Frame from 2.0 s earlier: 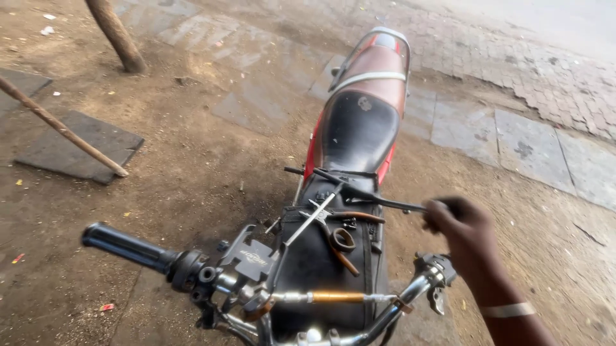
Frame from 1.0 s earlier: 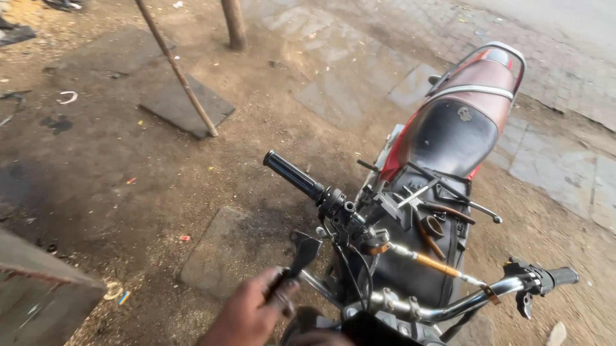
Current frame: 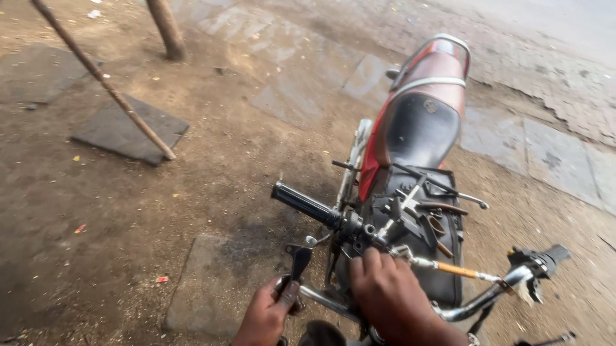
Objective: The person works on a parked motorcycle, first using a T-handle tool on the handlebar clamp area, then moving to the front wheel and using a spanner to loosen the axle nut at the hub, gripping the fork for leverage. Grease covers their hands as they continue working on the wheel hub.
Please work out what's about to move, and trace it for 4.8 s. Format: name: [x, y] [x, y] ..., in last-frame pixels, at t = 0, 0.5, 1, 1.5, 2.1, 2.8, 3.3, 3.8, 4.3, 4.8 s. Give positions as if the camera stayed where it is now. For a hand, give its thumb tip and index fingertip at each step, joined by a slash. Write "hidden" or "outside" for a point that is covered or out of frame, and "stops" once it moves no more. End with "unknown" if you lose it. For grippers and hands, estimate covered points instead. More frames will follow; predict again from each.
black brake lever with wide pivot end: [294, 274] [285, 273] [241, 304] [259, 306] [252, 300] [342, 238] [343, 241] [333, 257] [330, 256] [325, 288]
chrome motorcycle handlebar: [404, 309] [419, 295] [446, 295] [410, 305] [400, 324] [439, 316] stops
left hand: [294, 289]/[302, 296] [291, 282]/[301, 281] [255, 319]/[259, 315] [265, 319]/[272, 308] [269, 305]/[268, 306] [351, 244]/[348, 255] [353, 248]/[346, 256] [344, 265]/[337, 274] [342, 261]/[341, 266] [321, 285]/[334, 296]
right hand: [368, 279]/[370, 269] [396, 292]/[393, 284] [422, 300]/[414, 288] [360, 284]/[366, 271] [381, 301]/[393, 286] outside unknown

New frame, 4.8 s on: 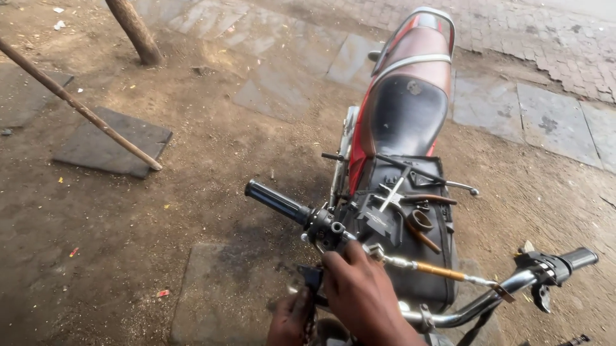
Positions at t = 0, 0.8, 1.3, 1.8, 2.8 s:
black brake lever with wide pivot end: [308, 296] [299, 300] [300, 300] [299, 295] [290, 282]
left hand: [303, 294]/[318, 303] [305, 274]/[311, 273] [305, 270]/[309, 276] [306, 268]/[310, 267] [301, 257]/[299, 270]

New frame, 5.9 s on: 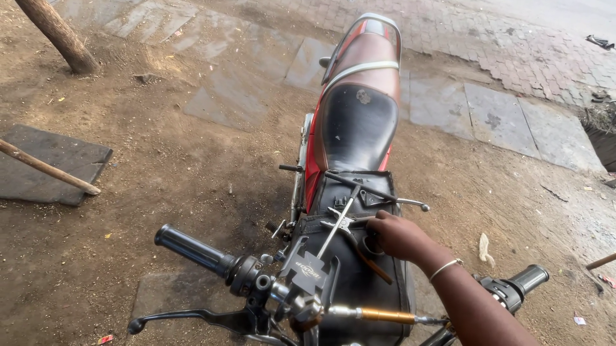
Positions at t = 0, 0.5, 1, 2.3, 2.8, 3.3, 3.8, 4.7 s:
black brake lever with wide pivot end: [200, 315] [200, 315] [200, 315] [181, 302] [187, 297] [192, 302] [202, 297] [168, 305]
right hand: [375, 239]/[367, 231] [379, 243]/[370, 224] [274, 285]/[265, 266] [242, 290]/[238, 282] [243, 292]/[243, 281] [246, 296]/[243, 285] [242, 298]/[248, 282] [243, 287]/[239, 271]

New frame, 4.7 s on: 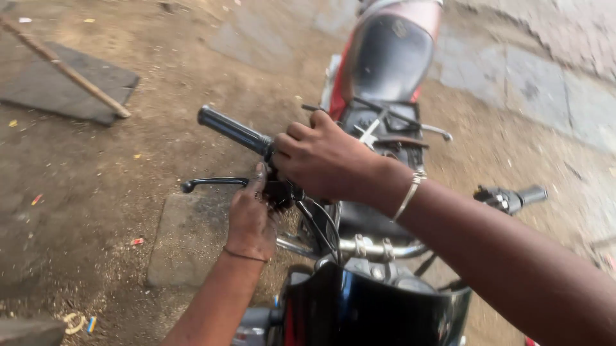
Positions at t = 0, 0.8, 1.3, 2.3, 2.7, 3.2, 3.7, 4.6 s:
black brake lever with wide pivot end: [231, 181] [207, 188] [220, 191] [223, 173] stops
T-handle socket wrench: [373, 125] [358, 139] [365, 149] [317, 79] [296, 70] [294, 70] [281, 62] [267, 56]
left hand: [259, 166]/[280, 172] [256, 181]/[261, 188] [266, 179]/[276, 192] [270, 163]/[278, 169] [272, 169]/[281, 161] [270, 166]/[278, 165] [269, 164]/[276, 164] [265, 163]/[273, 165]
right hand: [294, 173]/[292, 160] [380, 111]/[385, 117] [376, 119]/[389, 114] [344, 18]/[324, 1] [291, 20]/[272, 2] [297, 42]/[267, 21] [257, 23]/[269, 19] [265, 31]/[251, 23]

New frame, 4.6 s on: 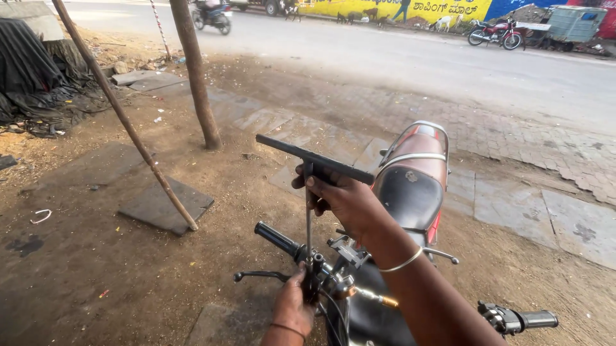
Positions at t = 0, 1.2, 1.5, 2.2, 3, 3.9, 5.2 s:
black brake lever with wide pivot end: [270, 275] [272, 268] [270, 270] [271, 272] [210, 266] stops
T-handle socket wrench: [309, 192] [315, 184] [319, 190] [318, 195] [340, 195] [333, 203] [323, 210]
left hand: [303, 269]/[310, 272] [304, 265]/[312, 268] [305, 263]/[312, 267] [304, 271]/[310, 276] [353, 105]/[299, 71] [311, 168]/[257, 145] [296, 132]/[304, 129]
right hand: [308, 179]/[300, 174] [315, 173]/[309, 167] [314, 172]/[312, 168] [303, 153]/[311, 128] [326, 192]/[336, 176] [312, 193]/[315, 191] [335, 101]/[330, 105]

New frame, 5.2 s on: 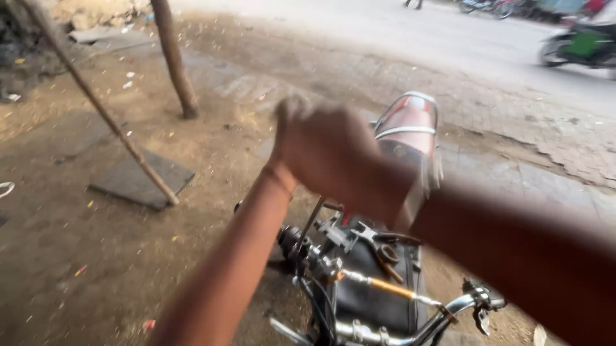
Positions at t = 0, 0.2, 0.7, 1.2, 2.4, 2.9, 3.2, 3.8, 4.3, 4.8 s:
T-handle socket wrench: [321, 197] [318, 192] [284, 187] [319, 194] [294, 188] [310, 172] [298, 175] [318, 187] [309, 180] [308, 185]
left hand: [291, 111]/[299, 108] [267, 176]/[264, 159] [290, 127]/[290, 121] [270, 198]/[267, 174] [313, 214]/[316, 214] [316, 209]/[321, 213] [307, 201]/[320, 188] [325, 201]/[331, 205] [319, 199]/[318, 216] [309, 205]/[318, 207]
right hand: [336, 74]/[331, 79] [320, 106]/[315, 111] [267, 186]/[241, 165] [316, 141]/[317, 150] [329, 135]/[333, 134] [297, 136]/[261, 122] [304, 147]/[280, 134] [329, 160]/[274, 153] [329, 122]/[303, 104] [320, 127]/[337, 105]

